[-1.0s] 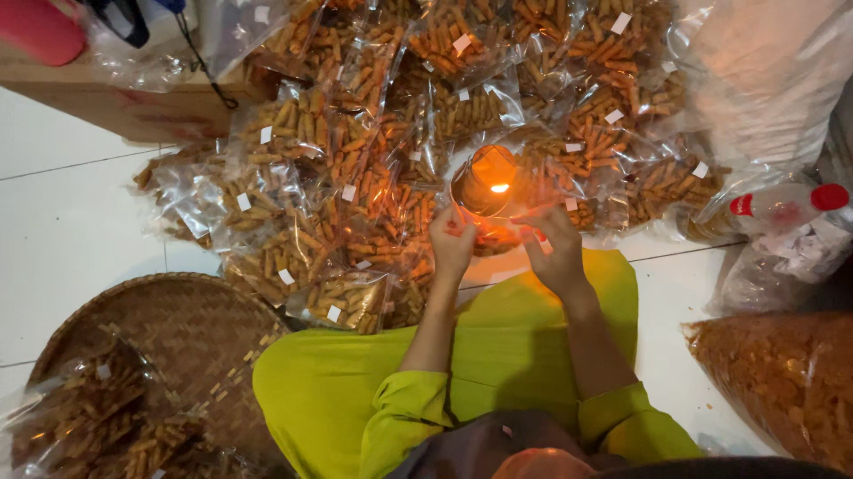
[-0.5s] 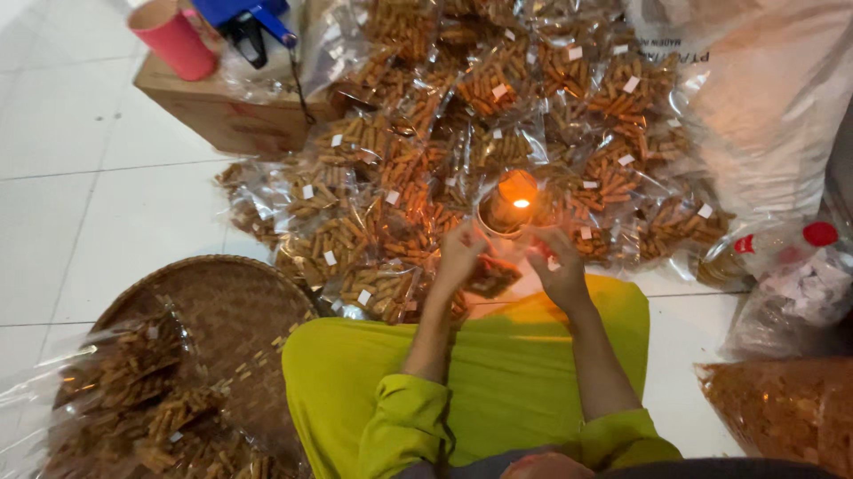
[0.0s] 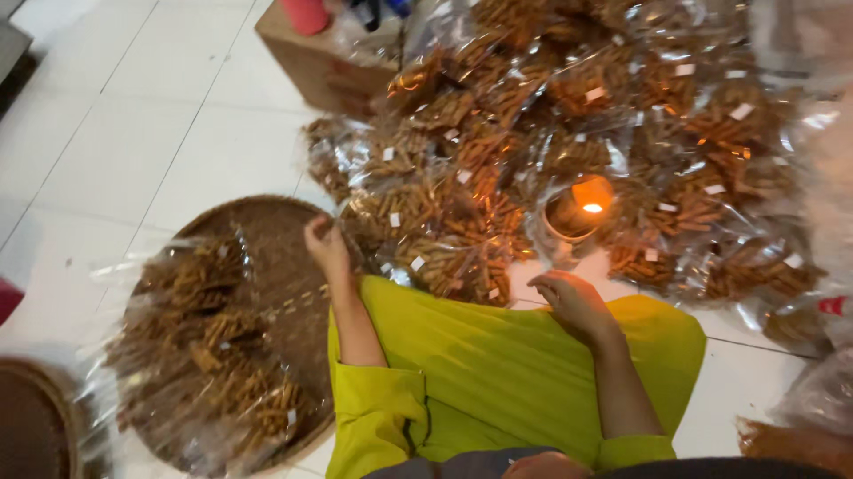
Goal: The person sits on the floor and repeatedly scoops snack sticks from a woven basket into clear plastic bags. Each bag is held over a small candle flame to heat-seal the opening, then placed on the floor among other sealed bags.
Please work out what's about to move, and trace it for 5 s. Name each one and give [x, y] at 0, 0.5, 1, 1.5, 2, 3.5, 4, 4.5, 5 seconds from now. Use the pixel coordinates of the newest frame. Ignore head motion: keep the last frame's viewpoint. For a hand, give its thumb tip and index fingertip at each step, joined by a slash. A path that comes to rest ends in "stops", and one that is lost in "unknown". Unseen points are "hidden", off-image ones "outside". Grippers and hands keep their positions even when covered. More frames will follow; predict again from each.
clear bag of snack sticks: hidden [253, 433] [248, 420] [325, 365] [499, 328] [502, 317] [524, 323] [525, 326] [567, 273]
left hand: [331, 217]/[317, 210] [303, 379]/[270, 374] [286, 436]/[246, 429] [295, 399]/[293, 376] [497, 352]/[490, 274] [488, 263]/[499, 282] [496, 268]/[507, 279] [508, 282]/[511, 289] [567, 239]/[566, 239]
right hand: [541, 289]/[533, 283] [521, 303]/[515, 304] [529, 295]/[522, 294] [480, 334]/[472, 293] [503, 346]/[502, 294] [566, 271]/[562, 296] [563, 275]/[567, 294] [531, 290]/[542, 297] [586, 231]/[598, 253]

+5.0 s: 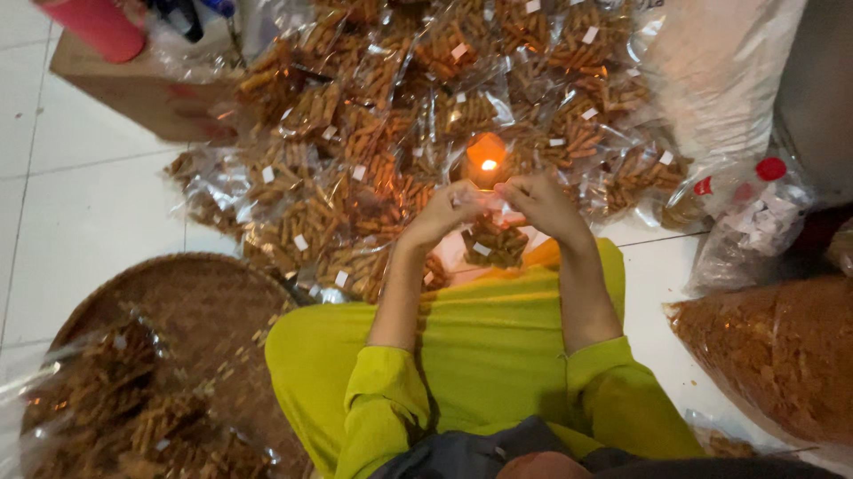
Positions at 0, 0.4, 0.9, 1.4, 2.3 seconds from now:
clear bag of snack sticks: [492, 242] [489, 231] [496, 216] [503, 210] [505, 219]
left hand: [482, 203]/[482, 202] [485, 187]/[477, 188] [484, 177]/[477, 175] [490, 178]/[480, 173] [493, 184]/[482, 182]
right hand: [499, 190]/[517, 207] [510, 181]/[506, 184] [512, 176]/[510, 180] [522, 175]/[524, 180] [534, 207]/[538, 209]

